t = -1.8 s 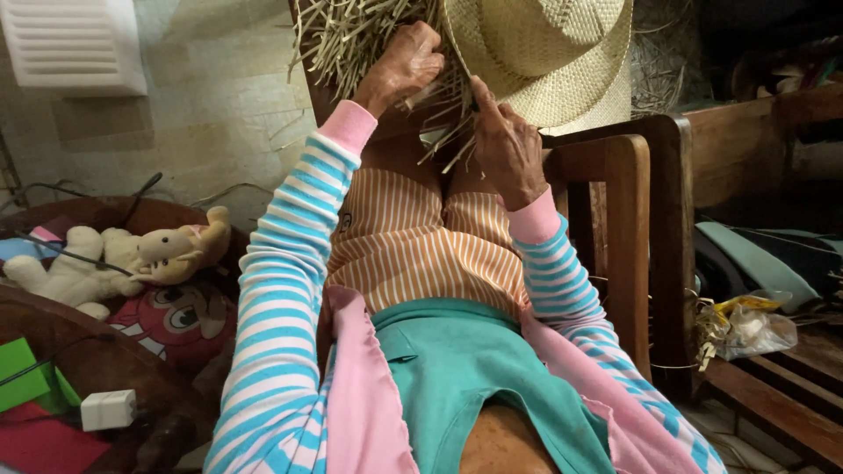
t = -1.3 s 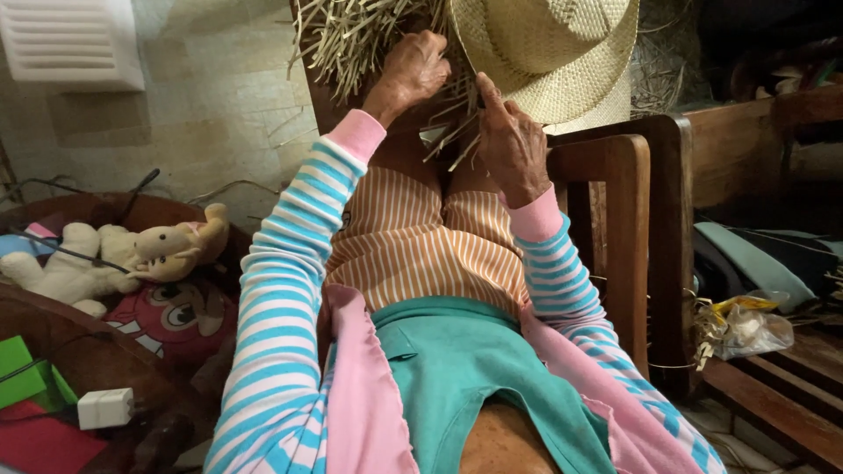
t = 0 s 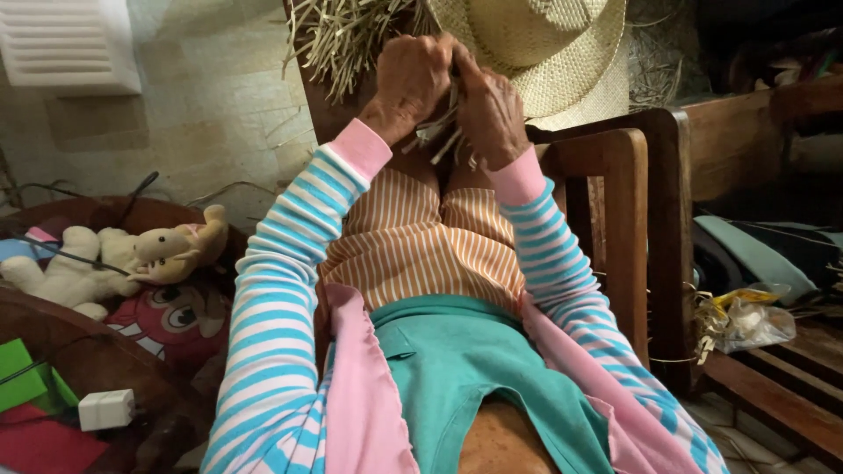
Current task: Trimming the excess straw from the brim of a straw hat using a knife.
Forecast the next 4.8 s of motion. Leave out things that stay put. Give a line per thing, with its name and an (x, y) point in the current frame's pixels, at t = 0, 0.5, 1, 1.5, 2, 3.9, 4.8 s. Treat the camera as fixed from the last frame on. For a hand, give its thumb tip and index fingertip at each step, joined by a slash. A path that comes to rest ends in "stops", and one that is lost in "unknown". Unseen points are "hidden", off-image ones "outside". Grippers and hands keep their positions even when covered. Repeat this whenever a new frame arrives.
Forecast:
dark-handled knife: (468, 53) (476, 46) (470, 75) (460, 66) (477, 42) (472, 48) (478, 70)
left hand: (442, 40)/(442, 51) (457, 68)/(433, 67) (441, 60)/(429, 76) (432, 58)/(429, 65) (437, 7)/outside (454, 13)/(429, 11) (440, 51)/(433, 71)
right hand: (462, 74)/(453, 40) (493, 93)/(486, 60) (492, 120)/(481, 82) (485, 108)/(473, 72) (491, 87)/(490, 47) (492, 86)/(485, 53) (508, 111)/(492, 75)

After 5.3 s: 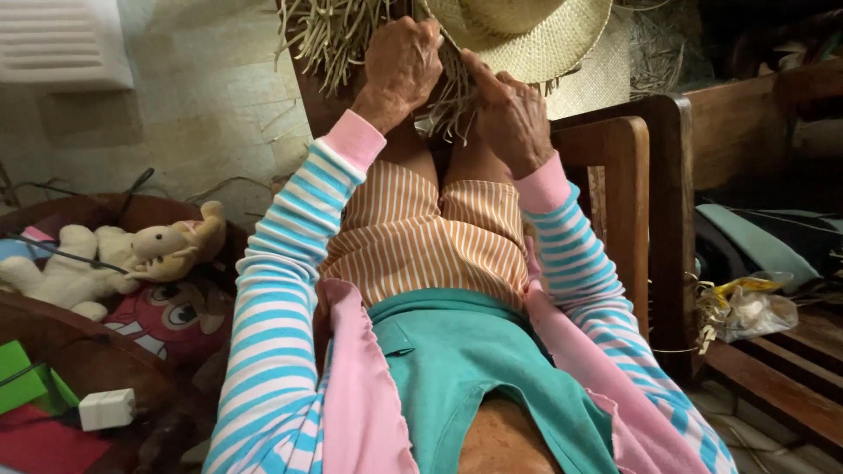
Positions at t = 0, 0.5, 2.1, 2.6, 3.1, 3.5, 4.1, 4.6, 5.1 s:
woven straw hat: (518, 21) (527, 1) (529, 8) (534, 18) (531, 22) (530, 21) (542, 7) outside (533, 11)
dark-handled knife: (456, 47) (470, 17) (513, 28) (501, 43) (464, 65) (457, 52) (447, 38) (482, 45) (482, 60)
left hand: (436, 35)/(427, 47) (456, 4)/(412, 29) unknown
right hand: (480, 82)/(467, 54) (493, 68)/(484, 36) (510, 76)/(531, 15) (504, 79)/(512, 46) (481, 110)/(476, 72) (488, 100)/(472, 65) (468, 87)/(459, 53) (500, 105)/(499, 66) (500, 109)/(499, 76)

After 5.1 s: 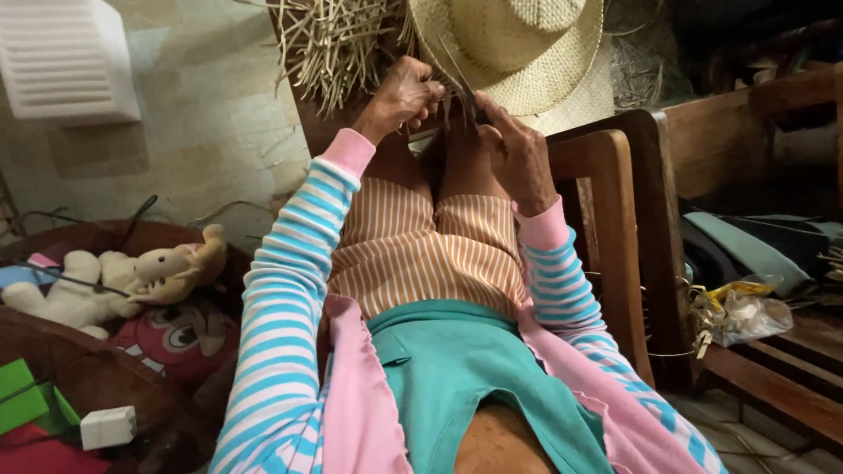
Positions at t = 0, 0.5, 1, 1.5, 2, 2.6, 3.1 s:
woven straw hat: (507, 37) (505, 40) (499, 42) (503, 38) (502, 39) (494, 39) (511, 15)
dark-handled knife: (462, 82) (455, 87) (436, 79) (466, 60) (456, 88) (443, 81) (471, 89)
left hand: (437, 82)/(437, 92) (429, 82)/(422, 78) (417, 71)/(416, 86) (422, 58)/(402, 76) (416, 81)/(412, 89) (430, 82)/(431, 92) unknown
right hand: (482, 125)/(479, 95) (490, 127)/(469, 93) (460, 110)/(447, 82) (487, 97)/(481, 67) (488, 124)/(470, 92) (474, 115)/(461, 100) (474, 103)/(489, 92)

